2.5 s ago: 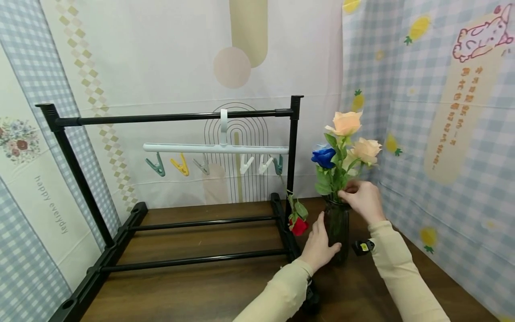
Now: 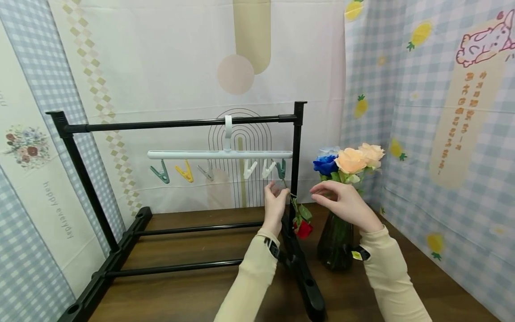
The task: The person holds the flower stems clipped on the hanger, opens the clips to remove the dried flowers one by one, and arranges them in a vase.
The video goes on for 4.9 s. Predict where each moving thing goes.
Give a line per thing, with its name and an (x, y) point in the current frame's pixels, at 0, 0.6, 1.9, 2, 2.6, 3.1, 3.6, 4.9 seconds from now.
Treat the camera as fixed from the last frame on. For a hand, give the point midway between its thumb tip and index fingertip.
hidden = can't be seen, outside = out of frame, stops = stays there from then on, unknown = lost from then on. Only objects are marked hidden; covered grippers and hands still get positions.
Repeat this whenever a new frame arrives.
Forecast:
red rose: (302, 220) (295, 225) (288, 242) (287, 241) (240, 236) (227, 223) (232, 217) (243, 220)
light blue clip hanger: (224, 155) (224, 155) (221, 154) (222, 153) (222, 154) (224, 154) (226, 153) (235, 153)
left hand: (283, 184) (290, 190) (286, 205) (286, 205) (267, 205) (261, 212) (269, 218) (273, 214)
right hand: (313, 195) (294, 186) (282, 182) (283, 181) (286, 179) (286, 181) (280, 181) (280, 216)

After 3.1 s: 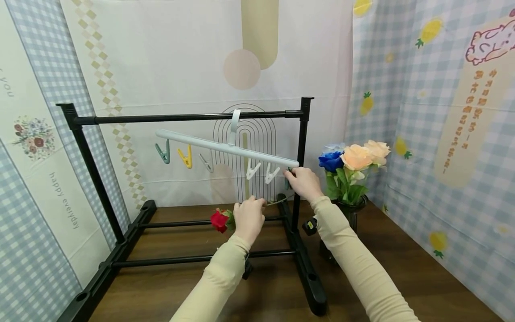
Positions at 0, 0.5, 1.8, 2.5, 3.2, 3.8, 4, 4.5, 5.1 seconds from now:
red rose: (231, 217) (236, 212) (247, 215) (290, 180) (360, 146) (353, 151) (353, 156) (356, 168) (345, 176)
light blue clip hanger: (230, 149) (232, 148) (242, 148) stops
left hand: (265, 208) (273, 213) (278, 210) (310, 216) (323, 224) (330, 223) (334, 224) (339, 223) (338, 222)
right hand: (290, 178) (285, 177) (285, 212) (311, 200) (355, 169) (353, 177) (355, 179) (357, 195) (351, 201)

